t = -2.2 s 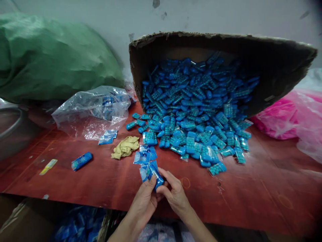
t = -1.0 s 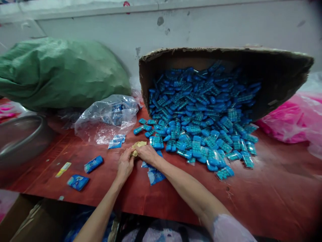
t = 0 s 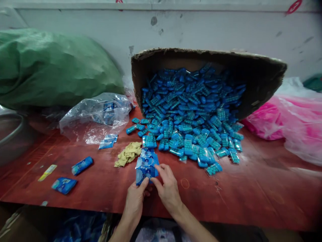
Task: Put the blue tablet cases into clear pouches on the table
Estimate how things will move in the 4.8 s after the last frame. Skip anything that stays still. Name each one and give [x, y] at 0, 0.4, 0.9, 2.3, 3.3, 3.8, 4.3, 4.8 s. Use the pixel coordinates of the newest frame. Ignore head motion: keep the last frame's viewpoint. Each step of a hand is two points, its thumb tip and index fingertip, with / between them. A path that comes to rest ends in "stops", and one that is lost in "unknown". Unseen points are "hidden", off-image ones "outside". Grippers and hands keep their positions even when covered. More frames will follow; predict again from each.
blue printed plastic sleeve: [146, 174] [150, 175] [152, 175] [150, 175] [145, 174] [144, 175] [145, 176] [149, 180]
blue tablet case: hidden hidden hidden [166, 179] [163, 179] [166, 178] [159, 185] [154, 186]
left hand: [149, 179]/[150, 179] [155, 176]/[152, 182] [157, 175]/[156, 179] [149, 174]/[151, 182] [146, 174]/[147, 181] [144, 174]/[146, 181] [144, 173]/[147, 179] [149, 176]/[151, 180]
right hand: [154, 177]/[152, 170] [156, 173]/[157, 180] [156, 170]/[158, 178] [169, 173]/[170, 177] [166, 177]/[166, 176] [168, 175]/[169, 174] [160, 182]/[163, 182] [158, 194]/[154, 183]

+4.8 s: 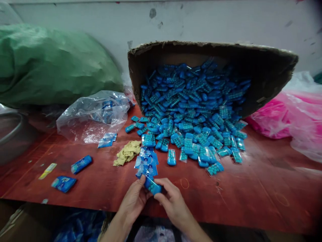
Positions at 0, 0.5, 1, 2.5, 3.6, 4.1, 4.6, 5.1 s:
blue printed plastic sleeve: [147, 181] [150, 180] [121, 176] [87, 171] stops
blue tablet case: [152, 186] [152, 182] [121, 176] [87, 171] stops
left hand: [147, 176]/[149, 180] [152, 182]/[158, 180] [116, 178]/[126, 176] [140, 171]/[140, 171] [148, 172]/[147, 172] [151, 169]/[151, 176] unknown
right hand: [156, 195]/[152, 184] [156, 196]/[154, 174] [155, 184]/[153, 175] [155, 167]/[154, 169] [153, 170]/[152, 170] [152, 171]/[153, 175] [153, 164]/[153, 161] [156, 166]/[156, 164]

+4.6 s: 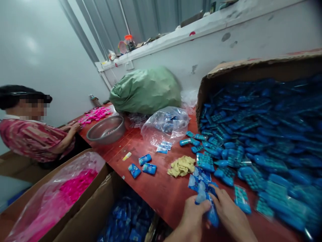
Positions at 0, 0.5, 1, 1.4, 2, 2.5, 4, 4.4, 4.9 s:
blue printed plastic sleeve: [205, 196] [212, 199] [212, 189] [222, 197] [230, 203] [226, 203] [216, 197] [216, 196] [214, 196]
blue tablet case: [242, 200] [242, 200] [242, 200] [242, 200] [242, 200] [241, 189] [231, 218] [230, 217] [234, 213]
right hand: [212, 192]/[210, 188] [220, 198]/[217, 195] [223, 198]/[220, 183] [224, 197]/[221, 193] [230, 200]/[233, 213] [239, 196]/[242, 188] [236, 226]/[229, 202] [234, 225]/[226, 203] [236, 220]/[233, 200]

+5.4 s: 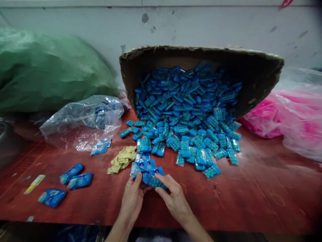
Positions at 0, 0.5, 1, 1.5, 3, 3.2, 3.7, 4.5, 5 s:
blue printed plastic sleeve: [146, 177] [144, 180] [150, 177] [151, 185] [151, 183] [150, 182] [148, 182] [93, 187] [93, 187]
blue tablet case: [157, 182] [153, 184] [155, 180] [154, 187] [152, 184] [151, 183] [148, 182] [93, 187] [93, 187]
blue printed plastic sleeve: [158, 171] [158, 171] [158, 171] [158, 171] [158, 171] [158, 171] [158, 171] [154, 176] [152, 184]
left hand: [143, 173]/[144, 171] [148, 174]/[147, 171] [152, 176]/[155, 176] [153, 185]/[159, 181] [154, 184]/[159, 185] [154, 185]/[159, 187] [152, 185]/[159, 188] [131, 190]/[134, 186] [154, 179]/[153, 179]
right hand: [159, 189]/[154, 175] [155, 190]/[152, 176] [158, 190]/[155, 180] [160, 194]/[157, 176] [159, 189]/[156, 179] [159, 188]/[156, 178] [156, 187]/[153, 179] [160, 176]/[158, 170] [154, 183]/[155, 178]

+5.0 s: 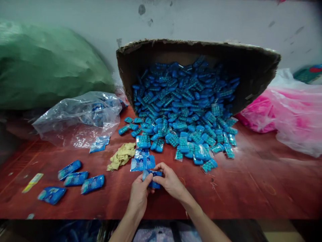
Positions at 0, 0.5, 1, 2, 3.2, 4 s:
blue printed plastic sleeve: [152, 178] [152, 177] [152, 175] [149, 175] [148, 174] [148, 170]
blue tablet case: [179, 155] [179, 155] [179, 155] [168, 164] [162, 180] [159, 178]
left hand: [153, 174]/[153, 175] [153, 170]/[152, 173] [152, 172]/[151, 174] [146, 171]/[145, 177] [145, 171]/[145, 175] [150, 172]/[149, 175]
right hand: [154, 177]/[154, 173] [154, 173]/[155, 180] [154, 171]/[154, 180] [169, 167]/[165, 159] [157, 187]/[154, 169] [157, 184]/[154, 174]

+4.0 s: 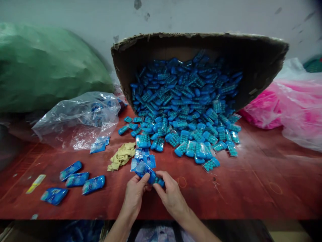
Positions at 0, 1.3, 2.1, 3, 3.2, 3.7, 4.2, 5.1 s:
blue printed plastic sleeve: [145, 172] [151, 178] [108, 166] [97, 164] [113, 144] stops
blue tablet case: [157, 180] [153, 180] [108, 166] [97, 164] [113, 144] stops
blue printed plastic sleeve: [136, 164] [136, 164] [136, 164] [139, 165] [139, 165] [141, 168] [146, 170] [146, 167]
left hand: [149, 173]/[149, 175] [152, 181]/[158, 176] [99, 183]/[111, 175] [108, 164]/[103, 159] [122, 155]/[122, 148] [144, 172]/[143, 172] [148, 171]/[148, 171] [146, 167]/[144, 164]
right hand: [157, 185]/[154, 175] [157, 194]/[153, 171] [154, 169]/[151, 161] [143, 163]/[144, 164] [144, 163]/[144, 163] [150, 169]/[146, 165] [151, 168]/[149, 174] [153, 161]/[152, 155]

